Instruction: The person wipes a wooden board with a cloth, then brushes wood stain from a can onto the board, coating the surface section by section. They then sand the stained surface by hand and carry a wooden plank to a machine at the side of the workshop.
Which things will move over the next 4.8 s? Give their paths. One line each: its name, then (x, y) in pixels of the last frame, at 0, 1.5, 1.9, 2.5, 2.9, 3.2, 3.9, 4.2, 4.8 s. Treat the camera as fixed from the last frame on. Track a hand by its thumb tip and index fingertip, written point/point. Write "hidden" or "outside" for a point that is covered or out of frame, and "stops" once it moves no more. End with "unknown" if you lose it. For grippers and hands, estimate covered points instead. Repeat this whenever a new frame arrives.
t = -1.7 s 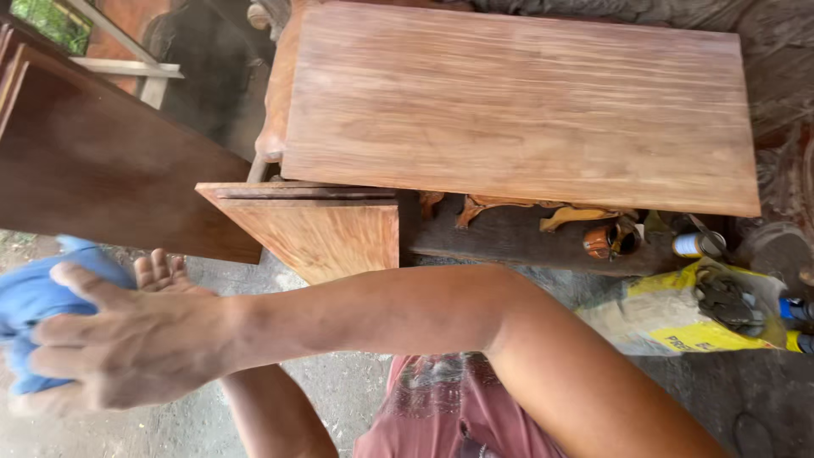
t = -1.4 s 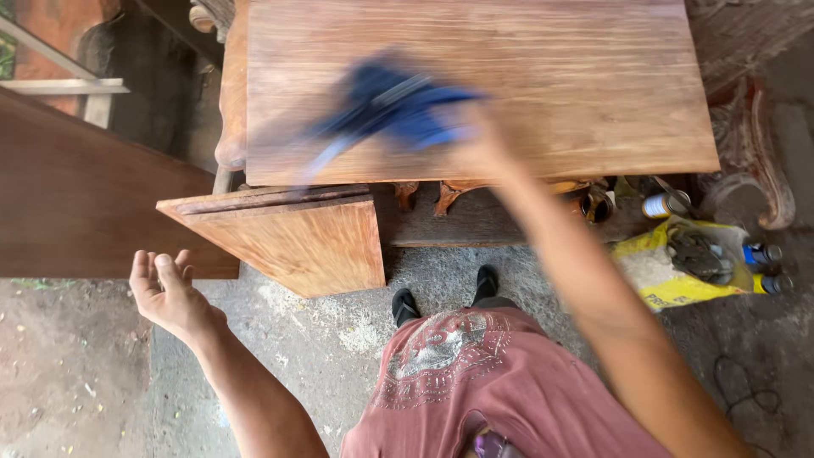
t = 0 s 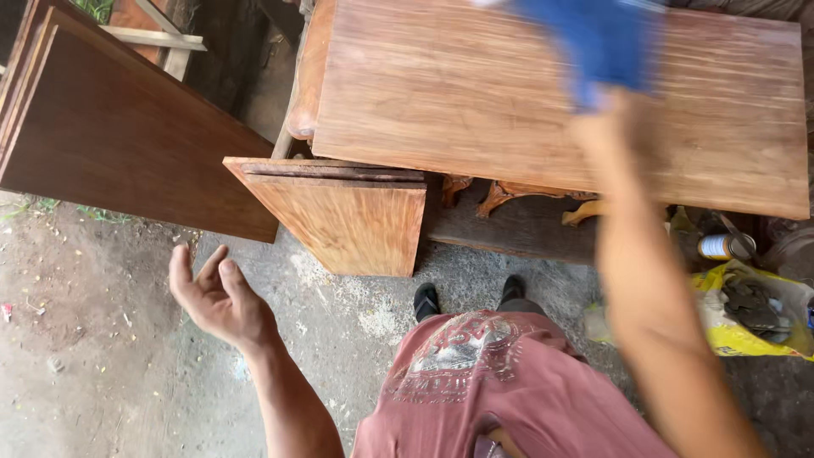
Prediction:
orange can of wood stain: (642, 245) (642, 245) hidden hidden hidden (780, 254) (712, 121) (556, 105) (556, 93)
yellow-handled paintbrush: hidden hidden hidden hidden hidden (796, 244) (724, 114) (556, 83) (617, 50)
left hand: (216, 257)/(176, 246) (604, 160)/(585, 138) (606, 160)/(591, 139) (590, 163)/(581, 142) (579, 156)/(565, 137) (638, 175)/(620, 135) (659, 193)/(653, 106) (552, 143)/(518, 84) (560, 158)/(516, 70)

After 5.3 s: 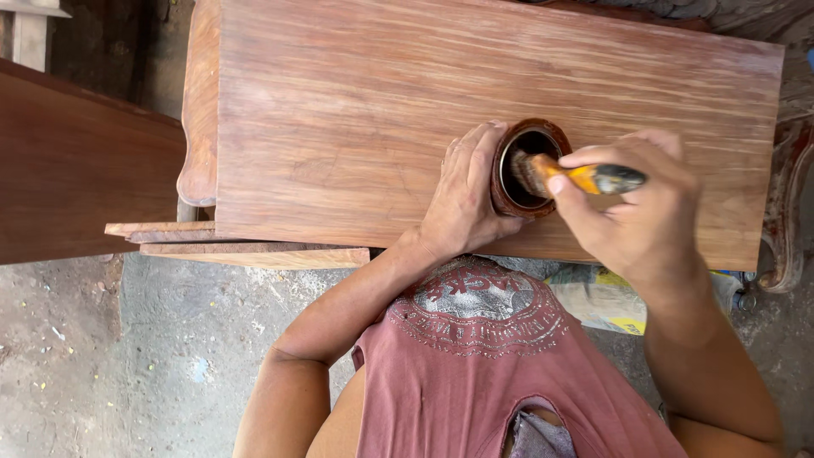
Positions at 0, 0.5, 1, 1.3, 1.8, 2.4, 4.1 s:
orange can of wood stain: (530, 168) (559, 145) (479, 132) (483, 129) (473, 129) (381, 148) (510, 148)
yellow-handled paintbrush: (575, 176) (665, 170) (541, 112) (727, 91) (744, 72) (614, 38) hidden
left hand: (521, 220)/(500, 122) (518, 202)/(497, 105) (466, 192)/(398, 110) (474, 195)/(409, 114) (465, 195)/(407, 120) (403, 201)/(323, 143) (479, 205)/(419, 134)
right hand: (554, 179)/(568, 168) (683, 170)/(687, 171) (553, 109)/(555, 114) (699, 79)/(700, 85) (702, 53)/(700, 53) (600, 27)/(604, 23) unknown

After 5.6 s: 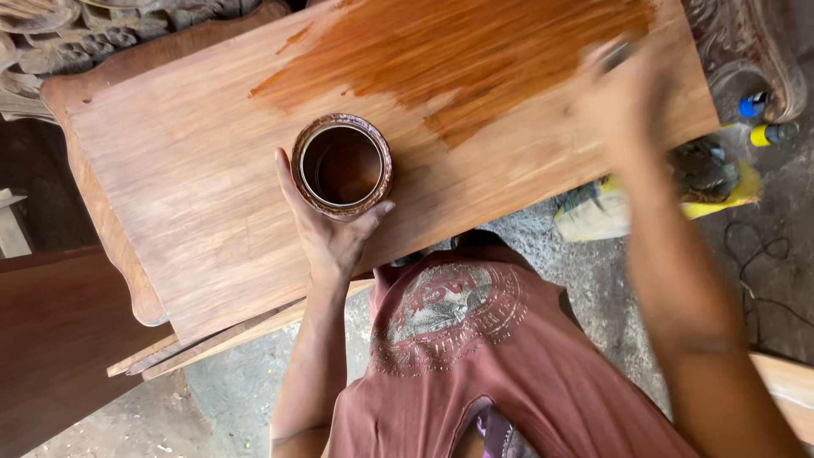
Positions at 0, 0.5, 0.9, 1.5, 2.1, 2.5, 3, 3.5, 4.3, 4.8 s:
orange can of wood stain: (342, 165) (345, 166) (342, 162) (361, 228) (377, 267) (397, 242) (451, 230) (420, 216) (306, 255) (369, 233)
yellow-handled paintbrush: (610, 59) (544, 138) (567, 58) (515, 179) (507, 195) (733, 121) (504, 261) (607, 209) (578, 172) (776, 124)
left hand: (391, 205)/(278, 156) (395, 200)/(296, 163) (389, 199)/(295, 157) (413, 250)/(315, 228) (435, 279)/(331, 267) (445, 273)/(347, 234) (475, 261)/(408, 212) (438, 257)/(360, 209) (362, 282)/(257, 258) (413, 266)/(322, 225)
right hand: (586, 50)/(589, 69) (545, 139)/(543, 138) (558, 59)/(553, 71) (523, 173)/(528, 181) (515, 196)/(523, 196) (721, 127)/(720, 122) (472, 265)/(486, 252) (606, 210)/(619, 198) (555, 169)/(558, 185) (739, 126)/(742, 125)

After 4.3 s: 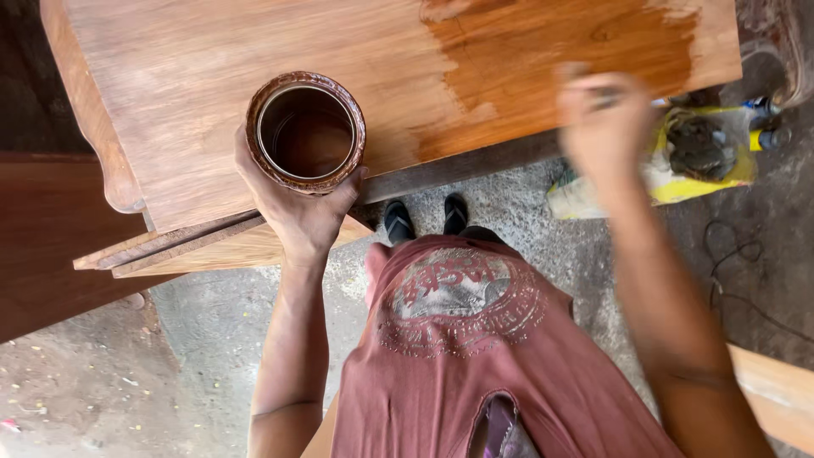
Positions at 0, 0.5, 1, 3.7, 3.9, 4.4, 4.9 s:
orange can of wood stain: (305, 132) (374, 118) (431, 89) (427, 44) (414, 46) (401, 52) (362, 88)
yellow-handled paintbrush: (591, 89) (790, 63) (687, 59) outside outside (745, 4) (775, 66)
left hand: (360, 172)/(252, 126) (414, 165)/(326, 98) (466, 145)/(385, 59) (474, 90)/(377, 31) (468, 91)/(364, 34) (454, 97)/(348, 44) (415, 126)/(308, 76)
right hand: (569, 85)/(569, 104) (753, 64)/(756, 63) (728, 46)/(720, 49) outside outside (721, 15)/outside (766, 69)/(765, 60)

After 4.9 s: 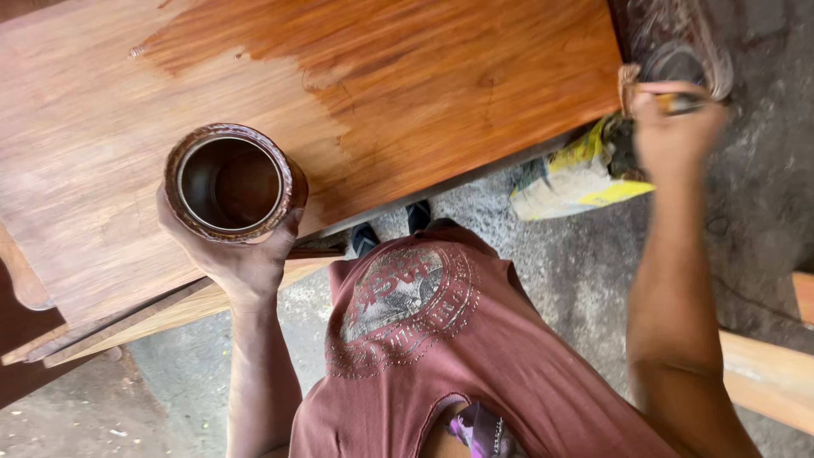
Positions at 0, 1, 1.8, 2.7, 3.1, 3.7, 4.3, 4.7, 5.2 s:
orange can of wood stain: (233, 183) (187, 223) (233, 184) (67, 260) (20, 307) outside (57, 417) (110, 429) (35, 428)
yellow-handled paintbrush: (661, 97) (323, 180) (225, 196) (154, 41) outside (21, 170) (53, 156) (153, 224) (120, 235)
left hand: (296, 210)/(174, 181) (250, 247)/(130, 221) (288, 211)/(157, 200) (137, 253)/outside (93, 291)/outside (37, 349)/outside (133, 388)/outside (180, 405)/outside (111, 417)/outside
right hand: (654, 99)/(652, 91) (336, 174)/(339, 170) (220, 220)/(207, 206) (138, 41)/(144, 60) outside/(246, 3) (18, 178)/(13, 172) (65, 180)/(56, 176) (169, 227)/(143, 229) (118, 248)/(112, 236)

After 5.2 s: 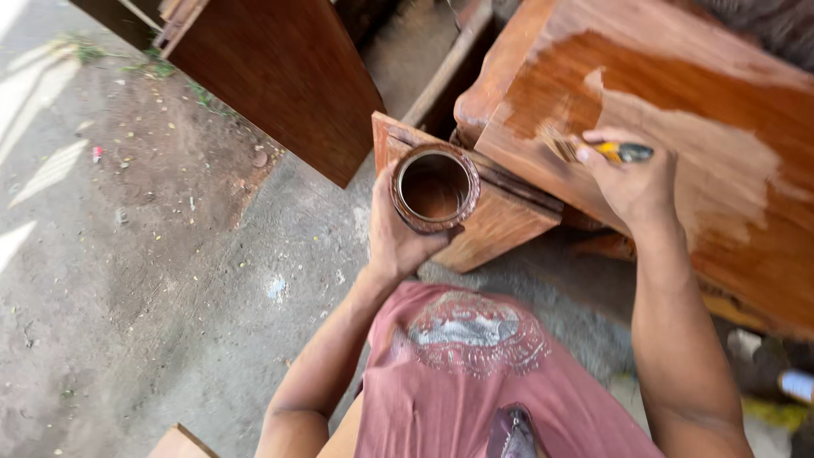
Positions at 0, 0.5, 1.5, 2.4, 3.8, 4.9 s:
orange can of wood stain: (434, 187) (397, 166) (405, 162) (422, 150) (418, 153) (444, 125)
yellow-handled paintbrush: (598, 150) (534, 110) (646, 242) (574, 195) hidden (649, 4)
left hand: (458, 228)/(404, 160) (430, 205)/(365, 142) (426, 203)/(382, 136) (447, 195)/(397, 119) (445, 191)/(388, 126) (473, 164)/(412, 100)
right hand: (582, 153)/(589, 145) (522, 111)/(522, 107) (641, 222)/(635, 229) (582, 201)/(585, 209) unknown

